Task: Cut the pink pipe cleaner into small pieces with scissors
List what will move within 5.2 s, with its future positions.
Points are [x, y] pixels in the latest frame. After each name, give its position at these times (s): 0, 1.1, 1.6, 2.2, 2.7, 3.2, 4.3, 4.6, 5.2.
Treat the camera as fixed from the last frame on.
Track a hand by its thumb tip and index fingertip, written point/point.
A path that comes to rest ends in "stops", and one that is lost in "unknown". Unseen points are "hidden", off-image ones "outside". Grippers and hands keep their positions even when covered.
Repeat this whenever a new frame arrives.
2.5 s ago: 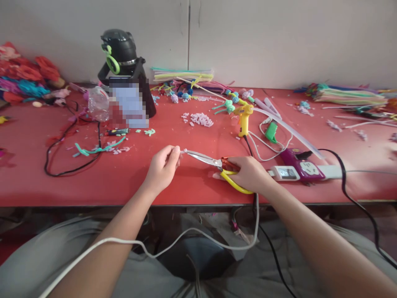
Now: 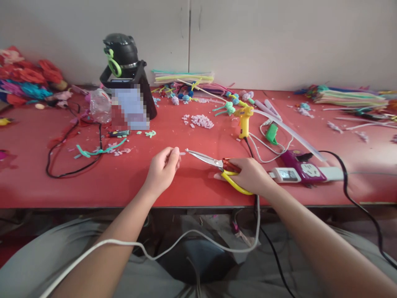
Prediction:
short pink pipe cleaner piece: [182, 153] [182, 154] [182, 153] [182, 154] [183, 154] [150, 143] hidden hidden hidden
left hand: [178, 149]/[176, 165] [179, 149]/[177, 165] [179, 148]/[177, 164] [180, 148]/[179, 164] [180, 148]/[178, 163] [147, 141]/[148, 152] [187, 125]/[188, 123] [191, 126]/[189, 126] [191, 124]/[191, 123]

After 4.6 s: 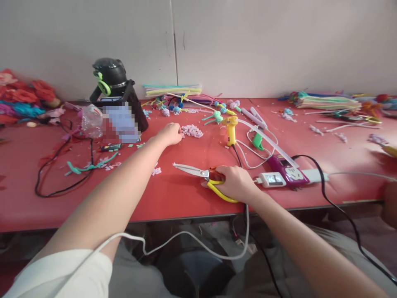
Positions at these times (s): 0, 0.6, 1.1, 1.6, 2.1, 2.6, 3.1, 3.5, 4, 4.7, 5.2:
yellow-handled scissors: [207, 175] [207, 175] [209, 175] [205, 168] [203, 161] [201, 160] [202, 159] [201, 162] [209, 177] stops
short pink pipe cleaner piece: hidden [184, 134] [165, 139] [183, 173] [187, 174] [185, 175] [186, 174] [186, 173] [170, 168] stops
left hand: [183, 137]/[181, 136] [182, 135]/[182, 134] [166, 136]/[164, 142] [182, 167]/[179, 177] [188, 170]/[185, 176] [185, 172]/[184, 177] [187, 174]/[186, 178] [185, 172]/[183, 180] [169, 165]/[169, 175] stops
right hand: [204, 182]/[222, 182] [204, 182]/[223, 182] [206, 183]/[222, 184] [191, 176]/[203, 182] [185, 176]/[198, 174] [184, 177]/[198, 175] [187, 175]/[200, 173] [186, 175]/[200, 174] [205, 189]/[227, 186] [201, 189]/[223, 187] [202, 190]/[226, 186]

